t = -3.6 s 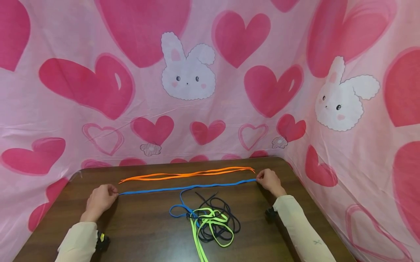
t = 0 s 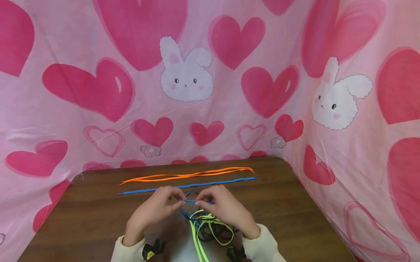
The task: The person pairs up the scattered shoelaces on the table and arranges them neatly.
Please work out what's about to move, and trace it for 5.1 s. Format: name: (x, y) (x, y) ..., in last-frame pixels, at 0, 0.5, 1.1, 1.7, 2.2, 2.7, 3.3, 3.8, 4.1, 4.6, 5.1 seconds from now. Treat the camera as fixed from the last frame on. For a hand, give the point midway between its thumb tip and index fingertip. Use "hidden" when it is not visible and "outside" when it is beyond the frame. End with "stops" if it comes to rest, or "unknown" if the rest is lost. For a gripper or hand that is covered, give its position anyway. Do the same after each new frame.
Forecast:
blue shoelace: (188, 202) (190, 189) (186, 179) (188, 175) (190, 173) (190, 172) (190, 171) (190, 171) (189, 171) (189, 172) (190, 176)
left hand: (184, 205) (181, 194) (166, 185) (155, 180) (145, 175) (138, 172) (135, 171) (126, 171) (120, 171) (113, 171) (108, 172)
right hand: (195, 207) (215, 192) (234, 182) (245, 174) (253, 173) (259, 171) (264, 169) (266, 167) (267, 168) (271, 167) (275, 167)

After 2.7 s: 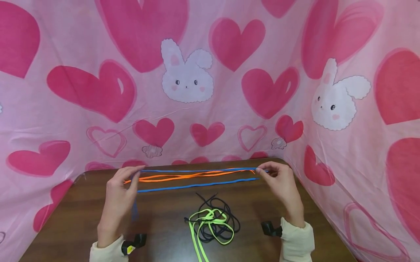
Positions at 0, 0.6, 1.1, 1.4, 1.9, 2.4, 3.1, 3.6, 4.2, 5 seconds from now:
blue shoelace: (190, 172) (191, 171) (190, 171) (190, 171) (190, 172) (192, 177) (193, 173) (194, 175) (194, 176) (191, 189)
left hand: (139, 171) (136, 171) (127, 171) (121, 171) (115, 171) (110, 172) (106, 176) (105, 177) (107, 181) (112, 196)
right hand: (258, 171) (264, 169) (266, 167) (267, 168) (270, 168) (275, 167) (279, 167) (280, 168) (277, 170) (264, 182)

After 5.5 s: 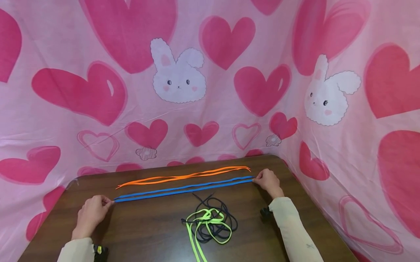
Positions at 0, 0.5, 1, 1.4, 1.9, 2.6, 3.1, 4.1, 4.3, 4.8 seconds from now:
left hand: (108, 206) (109, 204) (110, 202) (111, 203) (121, 192) (173, 187) (191, 203) (187, 202) (188, 202) (193, 203)
right hand: (256, 183) (257, 182) (257, 181) (257, 181) (256, 175) (222, 189) (207, 209) (211, 217) (211, 216) (207, 215)

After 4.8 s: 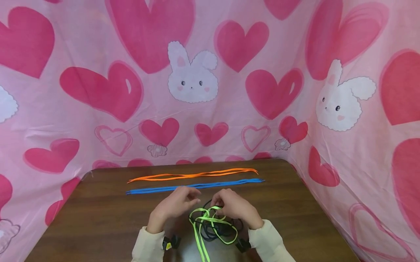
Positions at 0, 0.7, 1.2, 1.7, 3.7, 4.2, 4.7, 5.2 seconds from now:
black shoelace: (216, 210) (209, 204) (212, 197) (219, 192) (183, 197) (180, 190) (169, 188) (169, 189)
left hand: (201, 201) (207, 208) (194, 194) (164, 176) (40, 196) (38, 197) (20, 201) (27, 203)
right hand: (214, 213) (209, 206) (215, 206) (223, 202) (258, 206) (260, 191) (280, 184) (292, 178)

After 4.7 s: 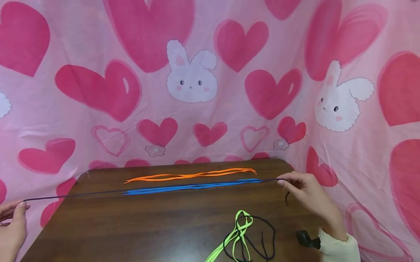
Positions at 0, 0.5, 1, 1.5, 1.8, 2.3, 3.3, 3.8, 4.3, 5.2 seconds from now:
black shoelace: (167, 189) (168, 189) (172, 200) (175, 197) (178, 199) (183, 199) (188, 193) (189, 192) stops
right hand: (279, 185) (291, 179) (297, 178) (297, 188) (296, 189) (293, 191) (297, 189) stops

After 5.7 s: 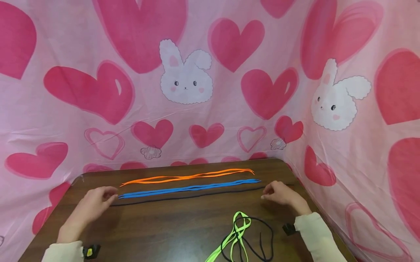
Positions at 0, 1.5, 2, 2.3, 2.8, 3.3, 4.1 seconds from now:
black shoelace: (250, 239) (209, 210) (208, 205) (211, 203) (215, 194) (213, 188) (211, 182)
left hand: (116, 197) (211, 211) (203, 210) (205, 207) (201, 203) (191, 194) (176, 185)
right hand: (265, 200) (208, 214) (209, 213) (214, 207) (225, 198) (233, 191) (238, 187)

